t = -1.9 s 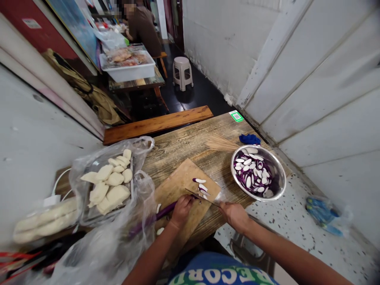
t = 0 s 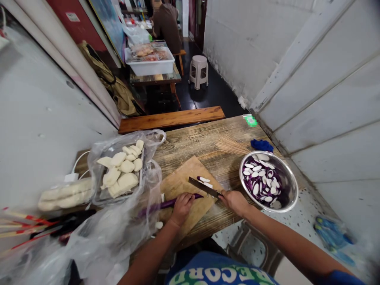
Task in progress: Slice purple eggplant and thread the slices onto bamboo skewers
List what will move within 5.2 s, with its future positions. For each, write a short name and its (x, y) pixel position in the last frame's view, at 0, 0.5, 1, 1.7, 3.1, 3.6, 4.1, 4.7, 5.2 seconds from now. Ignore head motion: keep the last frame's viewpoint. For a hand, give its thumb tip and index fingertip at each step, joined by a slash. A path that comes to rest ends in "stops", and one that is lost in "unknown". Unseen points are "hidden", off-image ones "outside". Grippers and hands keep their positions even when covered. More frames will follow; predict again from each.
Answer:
cleaver with wooden handle: (205, 188) (209, 198) (208, 200) (207, 202) (197, 199) (201, 193) (205, 197) (207, 201) (201, 194)
long purple eggplant: (169, 203) (169, 204) (169, 204) (168, 205) (166, 206) (163, 208) (172, 205) stops
left hand: (191, 203)/(194, 199) (194, 205)/(198, 202) (195, 205)/(198, 203) (192, 208)/(196, 205) (189, 209)/(193, 206) (181, 208)/(184, 203) (193, 207)/(197, 203) (193, 208)/(197, 204) (189, 207)/(193, 202)
right hand: (220, 197)/(223, 198) (227, 206)/(229, 207) unknown

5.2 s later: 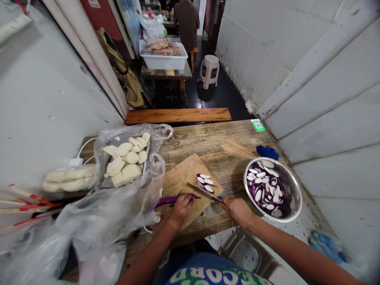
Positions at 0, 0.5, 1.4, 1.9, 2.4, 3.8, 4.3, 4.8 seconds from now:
cleaver with wooden handle: (205, 193) (202, 197) (205, 190) (206, 190) (201, 193) (200, 195) (197, 192) (193, 190)
left hand: (191, 204)/(195, 200) (190, 204)/(194, 202) (174, 201)/(185, 190) (191, 198)/(198, 192) (188, 204)/(194, 198) (188, 202)/(192, 199) (184, 201)/(189, 197) (177, 201)/(183, 194)

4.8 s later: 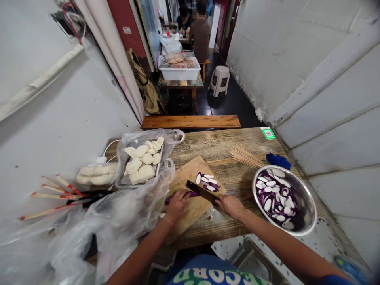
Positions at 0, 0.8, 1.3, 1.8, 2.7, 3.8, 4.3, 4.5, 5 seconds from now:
cleaver with wooden handle: (202, 192) (210, 194) (208, 190) (204, 187) (203, 187) (201, 194) (198, 195) (196, 195) (193, 195)
left hand: (186, 200)/(192, 195) (196, 198)/(200, 196) (195, 198)/(199, 197) (194, 197)/(198, 196) (186, 198)/(192, 194) (187, 200)/(192, 198) (184, 199)/(189, 194) (183, 200)/(188, 198) (180, 201)/(185, 197)
right hand: (217, 200)/(220, 200) (227, 203)/(231, 204) (225, 201)/(228, 201) (218, 199)/(221, 199) (218, 197)/(222, 197) (217, 203)/(221, 202) unknown

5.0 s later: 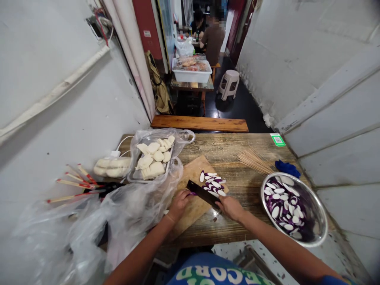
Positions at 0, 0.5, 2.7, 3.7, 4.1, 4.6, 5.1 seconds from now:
cleaver with wooden handle: (202, 194) (210, 189) (201, 191) (203, 189) (204, 188) (202, 191) (204, 193)
long purple eggplant: (188, 194) (195, 193) (192, 193) (186, 194) (187, 193) (193, 190) (191, 191)
right hand: (216, 202)/(220, 202) (224, 200)/(227, 200) (217, 201)/(220, 201) unknown

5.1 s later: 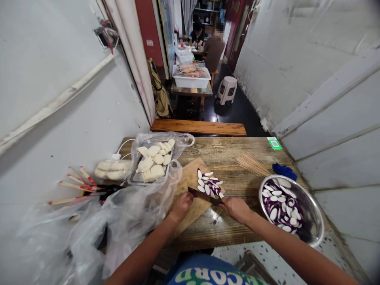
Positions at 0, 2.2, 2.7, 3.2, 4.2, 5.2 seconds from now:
cleaver with wooden handle: (204, 196) (201, 193) (229, 199) (240, 201) (222, 186) (295, 200)
long purple eggplant: (191, 194) (189, 192) (179, 205) stops
pile of eggplant slices: (210, 184) (210, 184) (210, 184) (210, 184) (214, 181) (290, 197)
left hand: (192, 201)/(195, 200) (191, 195)/(194, 193) (170, 206)/(174, 202) (196, 185)/(197, 184) (218, 186)/(213, 172) (293, 200)/(286, 182)
right hand: (222, 205)/(224, 204) (216, 204)/(218, 205) (236, 204)/(239, 206) (248, 215)/(249, 215) (224, 198)/(222, 206) (295, 218)/(292, 229)

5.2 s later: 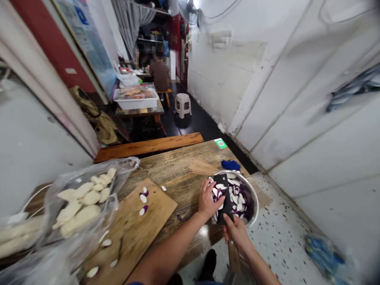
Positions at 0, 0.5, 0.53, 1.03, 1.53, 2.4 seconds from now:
cleaver with wooden handle: (223, 196) (261, 192) (261, 192) (267, 196) (249, 199) (210, 222)
pile of eggplant slices: (217, 195) (231, 193) (232, 193) (237, 198) hidden hidden
left hand: (221, 197)/(215, 182) (239, 208)/(236, 193) (239, 207)/(236, 192) (241, 200)/(239, 191) (233, 195)/(234, 190) (160, 192)/(155, 187)
right hand: (223, 213)/(224, 225) (270, 204)/(272, 213) (271, 204)/(273, 213) (273, 208)/(273, 217) (269, 222)/(268, 218) (233, 244)/(228, 242)

